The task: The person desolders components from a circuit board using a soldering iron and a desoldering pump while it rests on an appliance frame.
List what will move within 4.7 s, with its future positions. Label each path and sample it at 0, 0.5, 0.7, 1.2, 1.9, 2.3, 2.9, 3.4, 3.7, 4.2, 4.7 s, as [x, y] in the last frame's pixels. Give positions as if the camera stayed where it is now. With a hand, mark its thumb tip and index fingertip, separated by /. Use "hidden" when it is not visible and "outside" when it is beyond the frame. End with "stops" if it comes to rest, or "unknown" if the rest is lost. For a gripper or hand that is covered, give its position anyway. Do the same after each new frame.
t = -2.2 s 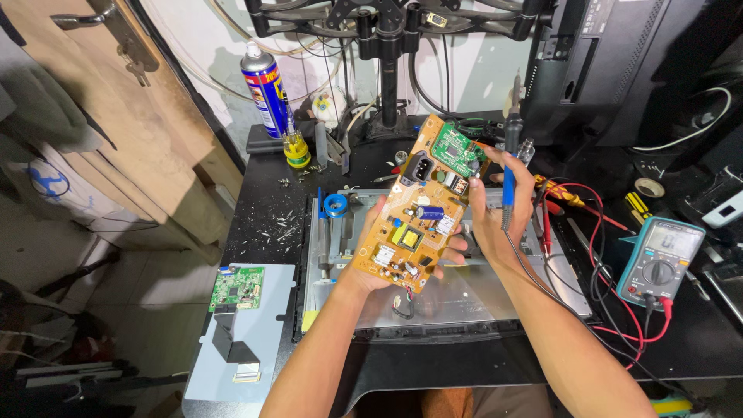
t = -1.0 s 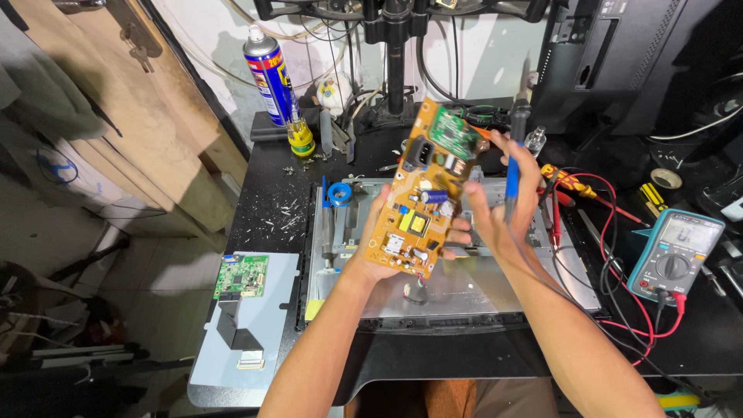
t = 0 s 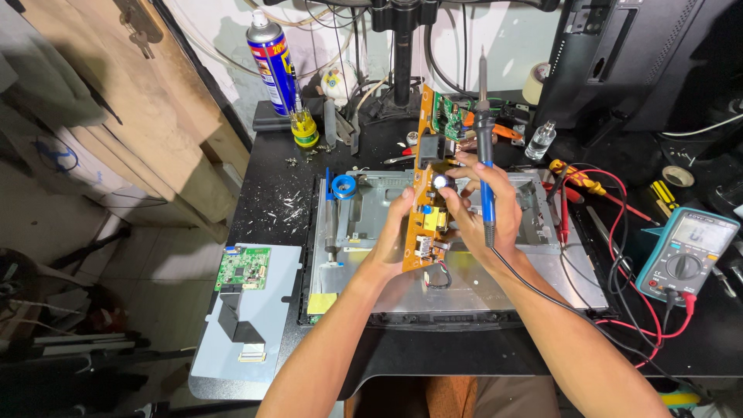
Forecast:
orange and green power circuit board: [431, 182] [430, 180] [417, 177] [408, 172] [402, 172] [400, 169] [377, 162] [395, 164] [426, 163] [448, 185] [460, 199]
blue-handled soldering iron: [484, 145] [486, 146] [517, 138] [509, 133] [491, 140] [497, 134] [484, 142] [496, 138] [519, 134] [536, 126] [528, 130]
left hand: [406, 187]/[449, 192] [395, 178]/[444, 179] [375, 170]/[444, 170] [368, 168]/[434, 168] [368, 172]/[431, 167] [359, 164]/[422, 159] [359, 173]/[404, 178] [387, 175]/[391, 159] [399, 181]/[391, 153] [410, 194]/[409, 160] [418, 203]/[422, 173]
right hand: [444, 189]/[478, 167] [443, 192]/[480, 165] [473, 176]/[510, 154] [452, 184]/[500, 147] [437, 195]/[482, 154] [446, 187]/[489, 150] [463, 183]/[474, 154] [474, 183]/[481, 158] [495, 171]/[506, 149] [541, 140]/[537, 133] [516, 151]/[534, 129]

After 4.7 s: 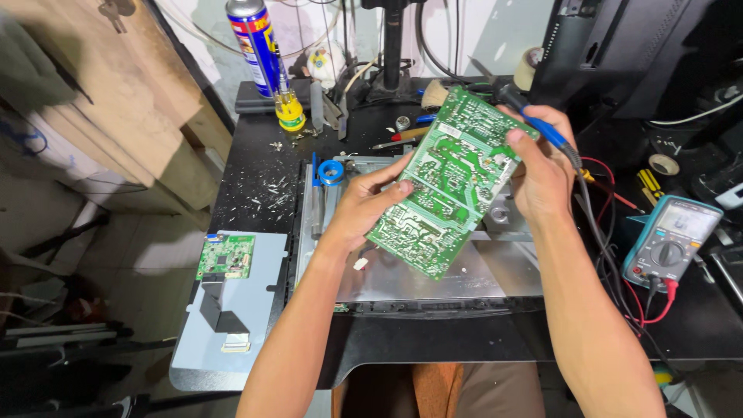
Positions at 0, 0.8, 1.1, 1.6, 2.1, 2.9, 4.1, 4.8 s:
orange and green power circuit board: [453, 182] [449, 199] [443, 203] [441, 203] [436, 204] [432, 204] [430, 192] [423, 182]
blue-handled soldering iron: [525, 111] [509, 121] [529, 115] [555, 115] [550, 122] [535, 146] [566, 135] [542, 133]
blue solder wire spool: [330, 171] [330, 171] [330, 171] [330, 171] [330, 171] [332, 171] [353, 171] [353, 171]
silver metal board housing: [435, 197] [435, 197] [435, 197] [435, 197] [435, 197] [435, 197] [462, 206] [436, 210]
left hand: [410, 187]/[414, 156] [418, 181]/[424, 184] [414, 183]/[419, 185] [413, 182]/[410, 189] [407, 183]/[403, 190] [343, 175]/[328, 153] [411, 159]/[416, 152] [451, 150]/[446, 156]
right hand: [512, 133]/[530, 110] [497, 140]/[515, 121] [539, 122]/[529, 103] [555, 116]/[556, 102] [567, 118]/[546, 110] [549, 136]/[542, 136] [597, 129]/[572, 133] [576, 132]/[545, 130]

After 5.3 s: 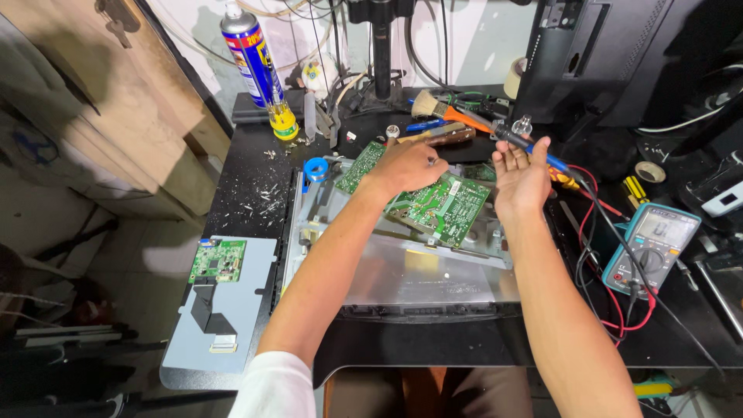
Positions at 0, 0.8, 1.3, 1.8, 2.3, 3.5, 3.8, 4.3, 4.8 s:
left hand: [443, 166]/[432, 173] [449, 191]/[454, 174] [386, 187]/[351, 179] [383, 176]/[361, 141] [381, 166]/[372, 141] [396, 175]/[388, 158] [399, 181]/[390, 156] [401, 182]/[399, 164] [403, 185]/[397, 172]

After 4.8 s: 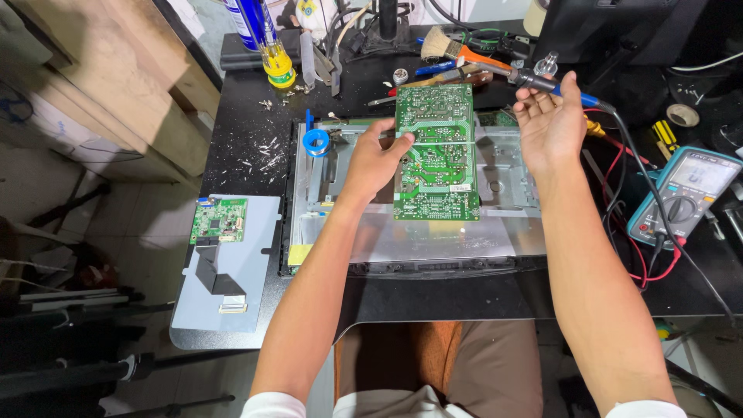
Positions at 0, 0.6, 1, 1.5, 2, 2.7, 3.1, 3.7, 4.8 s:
orange and green power circuit board: [435, 151] [439, 152] [437, 144] [430, 136] [432, 136] [435, 137] stops
left hand: [411, 136]/[403, 123] [409, 133]/[400, 124] [404, 128]/[404, 120] [396, 124]/[397, 112] [407, 133]/[406, 115] [421, 141]/[414, 115] [418, 138]/[409, 117] [413, 136]/[405, 108] [403, 125]/[390, 116]

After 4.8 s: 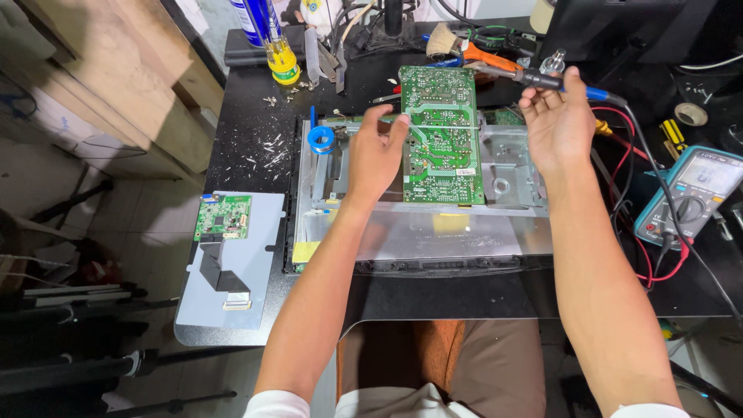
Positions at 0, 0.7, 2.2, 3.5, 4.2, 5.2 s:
blue-handled soldering iron: [548, 82] [519, 81] [488, 128] stops
blue solder wire spool: [320, 138] [316, 137] [381, 165] [383, 171] stops
left hand: [405, 120]/[392, 111] [331, 149]/[302, 117] [386, 186]/[391, 149] [393, 188]/[396, 159] stops
right hand: [576, 67]/[549, 77] [545, 76]/[554, 64] [501, 114]/[525, 89] stops

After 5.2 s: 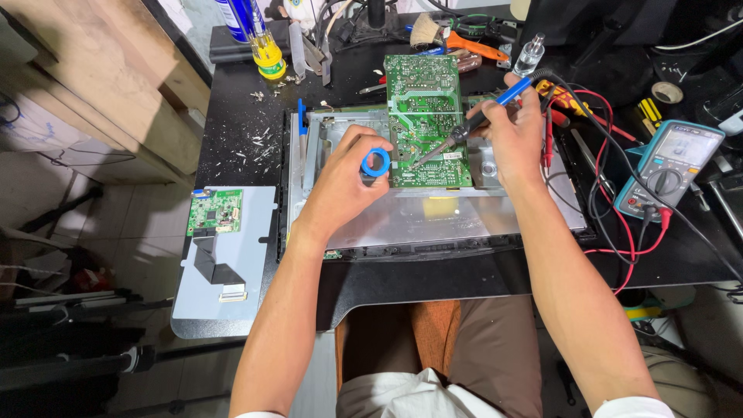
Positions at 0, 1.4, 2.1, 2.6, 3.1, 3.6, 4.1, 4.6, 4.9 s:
blue-handled soldering iron: [476, 118] [477, 121] [480, 129] [481, 129] [482, 129] [489, 125] [486, 129] stops
left hand: [385, 178]/[387, 149] [384, 179]/[388, 151] [386, 180]/[388, 152] [386, 180]/[390, 152] [379, 171]/[373, 158] [382, 166]/[371, 162] [387, 174]/[379, 167] stops
right hand: [489, 104]/[509, 77] [489, 106]/[509, 83] [492, 110]/[508, 101] [494, 110]/[510, 101] [494, 110]/[510, 100] [504, 108]/[520, 99] [498, 111]/[515, 102] stops

